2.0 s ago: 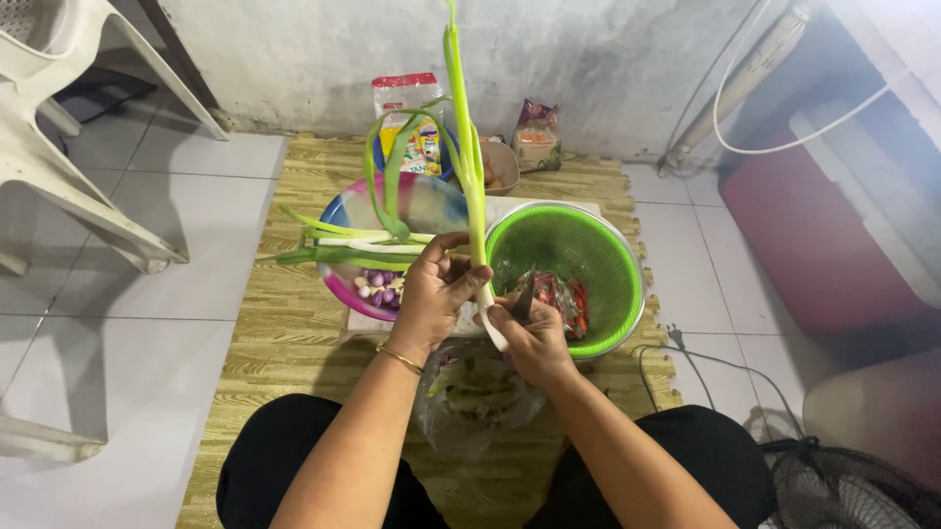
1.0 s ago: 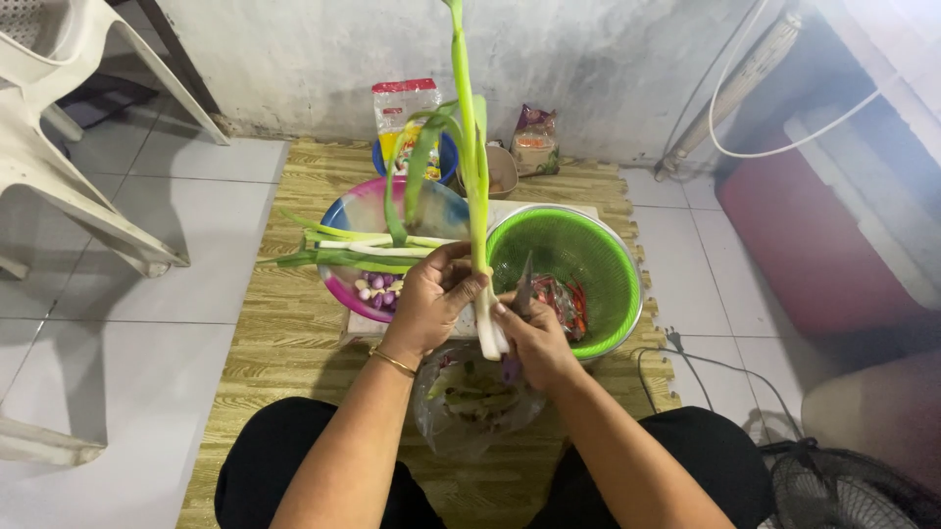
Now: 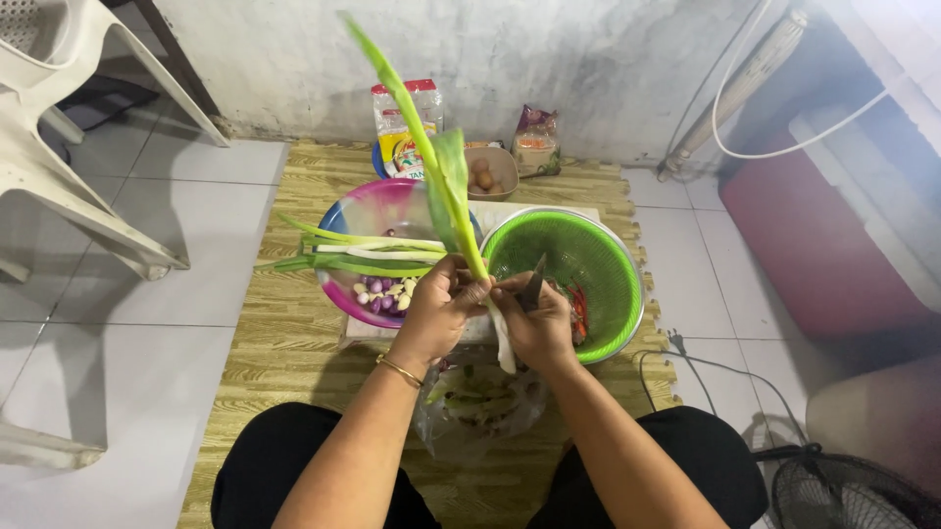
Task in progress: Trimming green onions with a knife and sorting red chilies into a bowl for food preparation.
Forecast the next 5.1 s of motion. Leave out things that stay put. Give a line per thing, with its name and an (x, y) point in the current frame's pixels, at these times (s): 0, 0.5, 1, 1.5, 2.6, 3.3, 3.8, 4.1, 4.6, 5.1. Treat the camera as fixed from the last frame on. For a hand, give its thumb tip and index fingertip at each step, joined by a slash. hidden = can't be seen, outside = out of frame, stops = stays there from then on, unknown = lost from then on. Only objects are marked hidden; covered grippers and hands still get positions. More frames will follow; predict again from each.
long green onion: (460, 223) (407, 210) (362, 210) (325, 216) (386, 199) (411, 203) (416, 201) (414, 205) (400, 205) (391, 212)
purple-handled knife: (529, 298) (530, 297) (552, 296) (558, 298) (514, 324) (514, 323) (521, 320) (518, 320) stops
left hand: (492, 280)/(486, 265) (434, 247)/(430, 228) (398, 238)/(390, 220) (371, 233)/(358, 220) (415, 241)/(412, 208) (442, 251)/(444, 214) (495, 289)/(482, 254) (489, 281)/(480, 253) (481, 274)/(472, 247) (482, 272)/(474, 245)
right hand: (494, 290)/(497, 288) (506, 286)/(501, 303) (537, 276)/(525, 291) (545, 276)/(537, 293) (492, 320)/(489, 318) (490, 322)/(483, 315) (499, 310)/(493, 300) (501, 303)/(490, 298) (494, 309)/(491, 302) (513, 298)/(508, 295)

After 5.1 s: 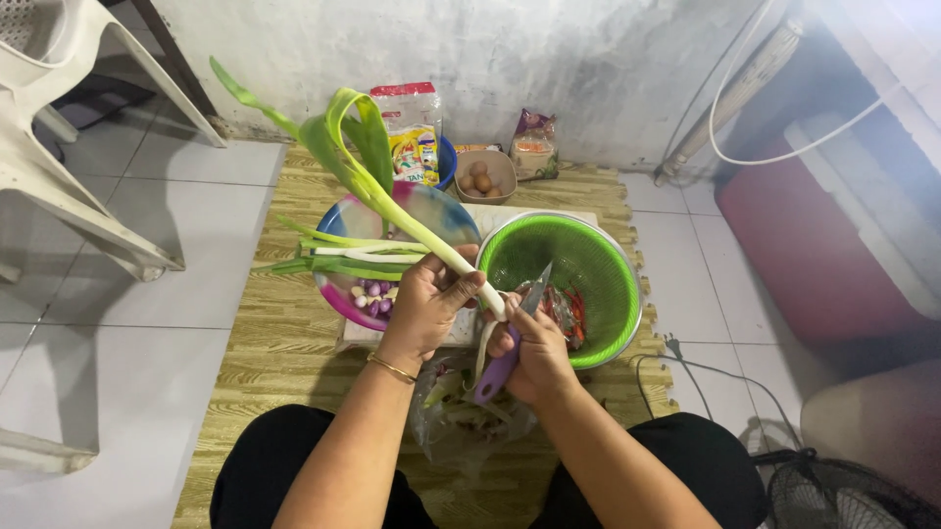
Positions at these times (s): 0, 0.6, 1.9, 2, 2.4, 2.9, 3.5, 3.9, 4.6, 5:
long green onion: (394, 213) (392, 211) (470, 193) (481, 198) (542, 224) (565, 221) (541, 218) (541, 216) (492, 252) (472, 247)
purple-handled knife: (516, 329) (516, 333) (507, 324) (525, 322) (546, 278) (566, 265) (541, 269) (543, 270) (513, 303) (520, 308)
left hand: (485, 275)/(476, 247) (479, 274)/(475, 241) (482, 281)/(476, 250) (489, 287)/(485, 260) (514, 325)/(504, 305) (495, 329)/(497, 316) (477, 324)/(477, 318) (472, 325)/(480, 321) (468, 272)/(463, 236) (462, 265)/(475, 254)
right hand: (515, 300)/(509, 298) (515, 301)/(506, 305) (489, 344)/(480, 332) (514, 308)/(504, 299) (511, 274)/(518, 263) (543, 252)/(549, 247) (508, 265)/(517, 256) (509, 263)/(518, 254) (475, 319)/(484, 305) (530, 289)/(491, 273)

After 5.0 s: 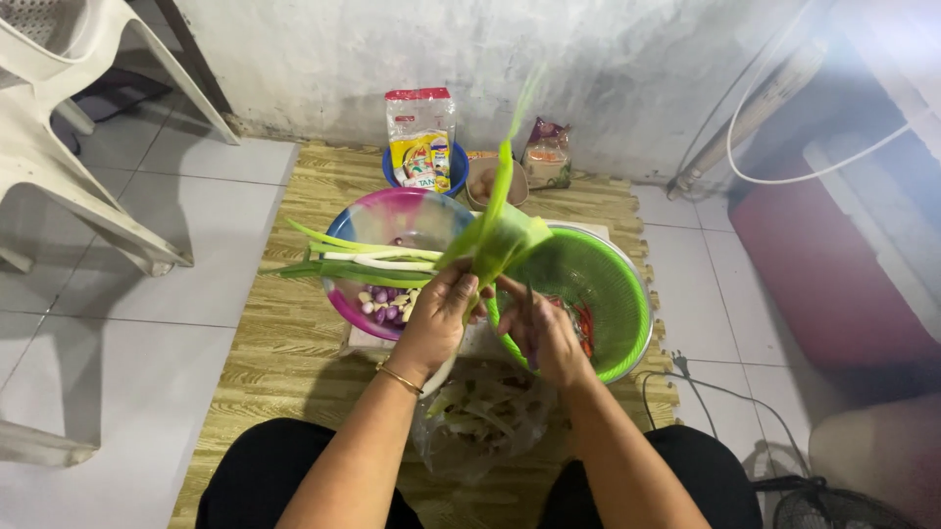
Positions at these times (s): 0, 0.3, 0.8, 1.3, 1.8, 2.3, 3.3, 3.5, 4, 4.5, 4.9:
long green onion: (482, 257) (504, 269) (482, 271) (486, 270) (471, 265) (484, 264) (467, 274) (461, 276) (389, 264) (378, 256) (378, 252)
purple-handled knife: (529, 320) (532, 324) (526, 321) (519, 322) (537, 312) (536, 314) (542, 318) (546, 314) (582, 293) (579, 290) (587, 300)
left hand: (472, 276)/(486, 264) (489, 283)/(501, 287) (469, 276)/(487, 275) (498, 287)/(494, 284) (482, 283)/(476, 280) (482, 280)/(484, 275) (472, 286)/(469, 276) (469, 288)/(464, 274) (403, 269)/(396, 256) (389, 257)/(381, 247) (387, 261)/(377, 249)
right hand: (541, 302)/(500, 284) (536, 295)/(514, 306) (526, 296)/(509, 264) (520, 287)/(505, 264) (540, 274)/(532, 293) (552, 276)/(541, 293) (534, 292)/(519, 267) (549, 287)/(542, 271) (588, 267)/(583, 227) (593, 244)/(580, 266) (605, 255)/(595, 277)

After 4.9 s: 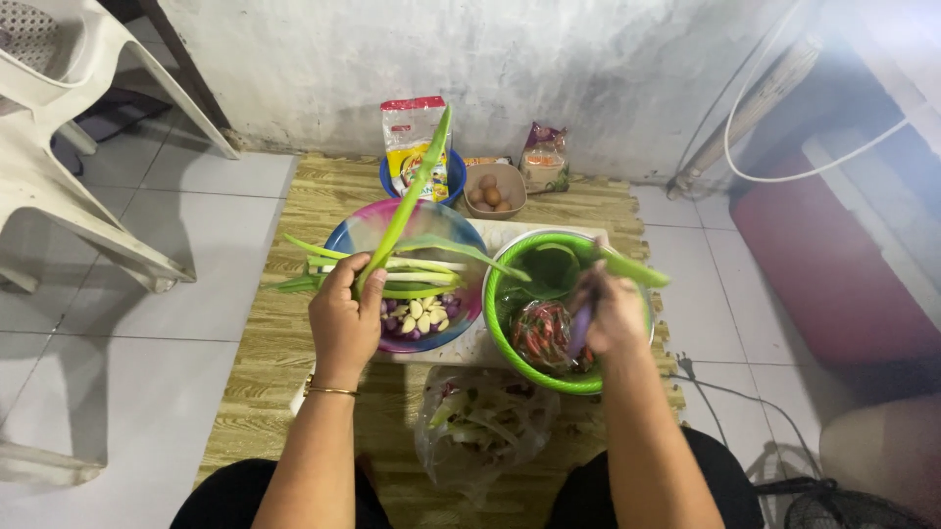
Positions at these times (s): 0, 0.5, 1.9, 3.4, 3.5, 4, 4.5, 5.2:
long green onion: (375, 262) (355, 238) (428, 289) (360, 267) (363, 263) (394, 260) (369, 265) (365, 264)
purple-handled knife: (585, 306) (474, 424) (591, 318) (500, 404) (511, 380) (538, 353) (522, 331) (525, 351)
left hand: (384, 270)/(374, 258) (366, 266)/(356, 248) (430, 303)/(435, 268) (355, 259)/(357, 251) (353, 250)/(356, 250) (476, 303)/(462, 270) (437, 276)/(428, 276) (435, 278)/(423, 282)
right hand: (602, 260)/(593, 282) (464, 399)/(457, 414) (598, 282)/(602, 244) (480, 362)/(463, 375) (518, 326)/(495, 355) (527, 332)/(505, 316) (530, 336)/(535, 287) (534, 328)/(521, 292)

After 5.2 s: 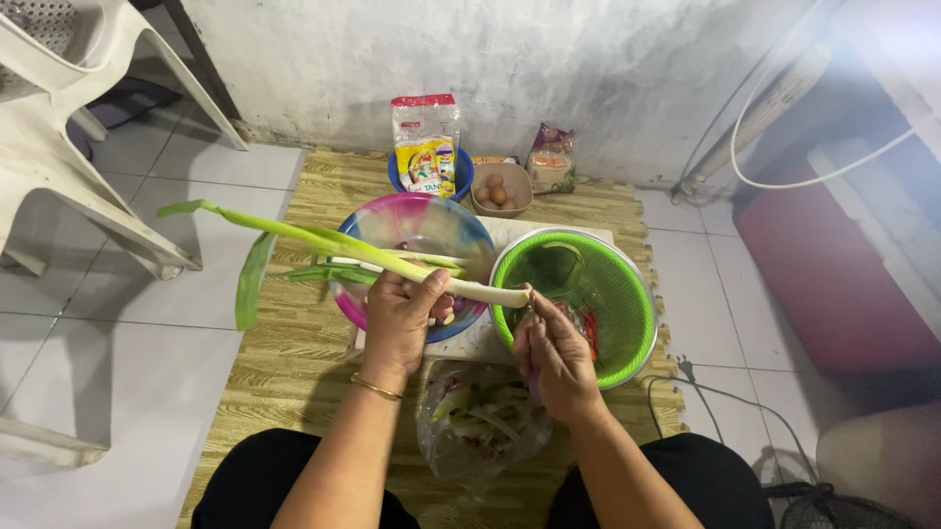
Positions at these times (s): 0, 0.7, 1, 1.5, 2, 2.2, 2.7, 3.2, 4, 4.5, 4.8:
long green onion: (375, 256) (378, 254) (378, 253) (384, 247) (406, 227) (438, 226) (426, 234) (470, 253) (491, 285) (489, 301) (493, 293)
purple-handled knife: (531, 345) (528, 353) (526, 357) (524, 357) (511, 435) (514, 436) (522, 437) (535, 369) (546, 325) (584, 323) (582, 322)
left hand: (444, 271)/(431, 275) (449, 277)/(434, 277) (458, 279)/(443, 280) (462, 283)/(447, 285) (460, 304)/(444, 291) (463, 318)/(450, 312) (457, 323)/(464, 311) (460, 330)/(474, 314) (471, 348)/(485, 327) (461, 287)/(496, 304) (498, 312)/(499, 314)
right hand: (540, 323)/(528, 287) (534, 328)/(525, 295) (538, 322)/(530, 299) (537, 315)/(526, 309) (475, 387)/(468, 392) (489, 438)/(473, 411) (486, 406)/(472, 401) (535, 326)/(505, 303) (540, 298)/(541, 280) (508, 313)/(502, 270) (521, 304)/(496, 271)

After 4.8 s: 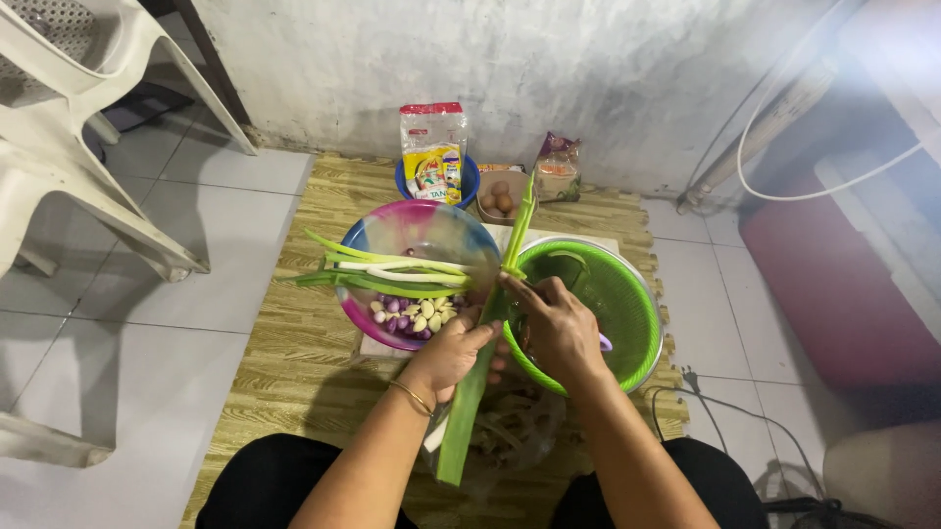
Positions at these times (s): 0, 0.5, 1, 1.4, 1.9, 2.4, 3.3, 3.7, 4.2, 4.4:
long green onion: (497, 301) (506, 320) (444, 266) (462, 275) (319, 246) (286, 238) (453, 263) (480, 291) (493, 300) (504, 305)
purple-handled knife: (585, 332) (583, 271) (515, 303) (498, 314) (461, 290) (439, 315) (507, 327) (501, 339) (496, 333) (497, 332)
cut green onion leaf: hidden hidden hidden hidden (445, 242) (397, 276) stops
left hand: (502, 320)/(503, 323) (504, 341)/(508, 345) (460, 295)/(465, 286) (475, 305)/(474, 294) (352, 278)/(359, 267) (332, 272)/(328, 253) (447, 299)/(447, 283) (467, 316)/(466, 309) (477, 324)/(473, 318) (483, 327)/(479, 321)
right hand: (525, 312)/(501, 280) (576, 285)/(597, 227) (505, 320)/(506, 287) (470, 327)/(471, 313) (467, 236)/(470, 237) (444, 273)/(445, 280) (509, 287)/(478, 289) (496, 332)/(481, 308) (495, 330)/(494, 330) (496, 328)/(502, 342)

